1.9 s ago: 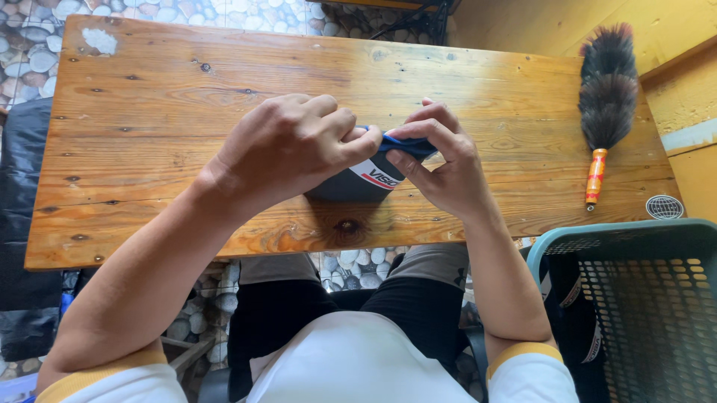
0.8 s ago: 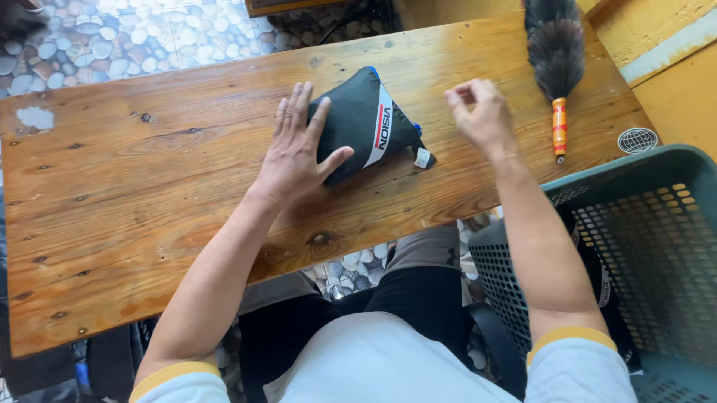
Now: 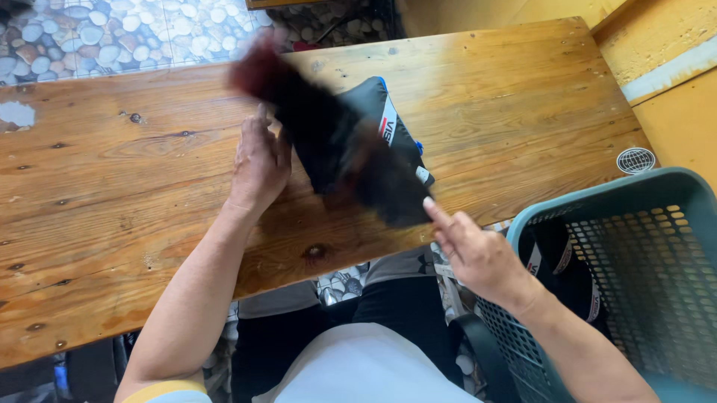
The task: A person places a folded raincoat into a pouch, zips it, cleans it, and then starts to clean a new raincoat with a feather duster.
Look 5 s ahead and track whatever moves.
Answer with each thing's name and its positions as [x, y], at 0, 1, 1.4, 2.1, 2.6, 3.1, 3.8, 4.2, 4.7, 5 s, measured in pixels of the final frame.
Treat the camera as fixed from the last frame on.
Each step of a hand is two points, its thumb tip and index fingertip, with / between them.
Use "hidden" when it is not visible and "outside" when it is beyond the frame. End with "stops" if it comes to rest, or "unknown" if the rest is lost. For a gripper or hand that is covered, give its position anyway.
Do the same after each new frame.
black VISION zip pouch: [364, 121] [362, 130] [365, 116] [366, 141] [378, 133] [399, 127] [593, 186] [705, 269] [685, 361] [646, 389]
feather duster with orange handle: [370, 170] [452, 82] [437, 63] [436, 159] [479, 123] [527, 74] [527, 94] stops
left hand: [286, 140]/[266, 116] [335, 145]/[298, 135] [357, 126]/[327, 93] [333, 178]/[351, 157] [331, 169]/[353, 147] [347, 173]/[375, 135] [542, 178]/[534, 184] [657, 259]/[639, 250] [653, 347]/[632, 340] [617, 378]/[588, 362]
right hand: [442, 244]/[425, 212] [465, 161]/[475, 158] [437, 137]/[440, 136] [492, 251]/[483, 217] [505, 196]/[505, 172] [513, 139]/[547, 108] [641, 207]/[658, 191] outside outside outside/[667, 394]

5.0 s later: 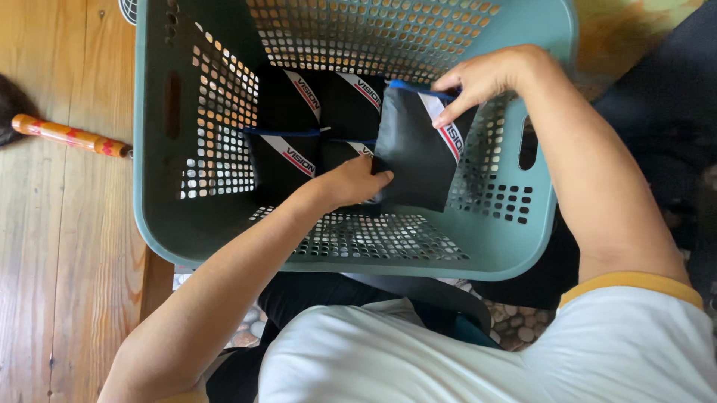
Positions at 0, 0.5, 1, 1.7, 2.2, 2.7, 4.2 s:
black VISION zip pouch: [418, 148] [418, 181] [410, 177] hidden hidden hidden hidden
left hand: [393, 177]/[380, 177] [383, 190]/[374, 174] [276, 232]/[286, 200] outside outside outside outside
right hand: [437, 131]/[435, 123] [421, 182]/[419, 162] [404, 146]/[402, 133] [14, 342]/outside outside outside outside

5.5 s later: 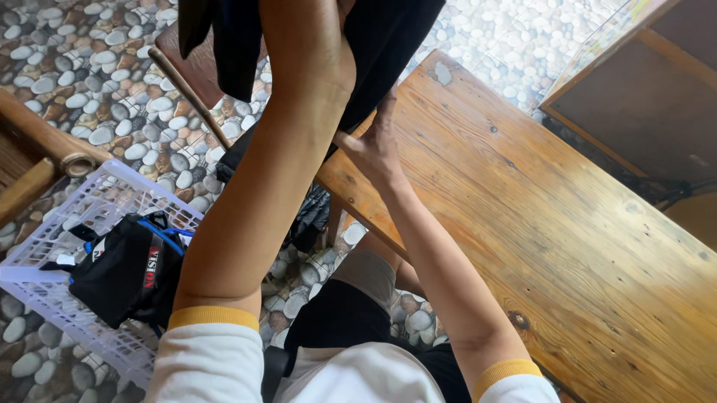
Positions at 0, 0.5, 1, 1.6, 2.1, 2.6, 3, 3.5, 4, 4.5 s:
feather duster with orange handle: outside outside outside outside outside outside [629, 231] [675, 310] [559, 276] outside
black raincoat pants with white stripe: [375, 45] [425, 65] [546, 126] [572, 227] [606, 243] [617, 253] [633, 262] stops
right hand: [330, 132]/[394, 76] [379, 104]/[399, 119] outside [674, 377]/[679, 335] outside outside [558, 326]/[569, 293] [627, 398]/[629, 377] [539, 381]/[534, 343] outside

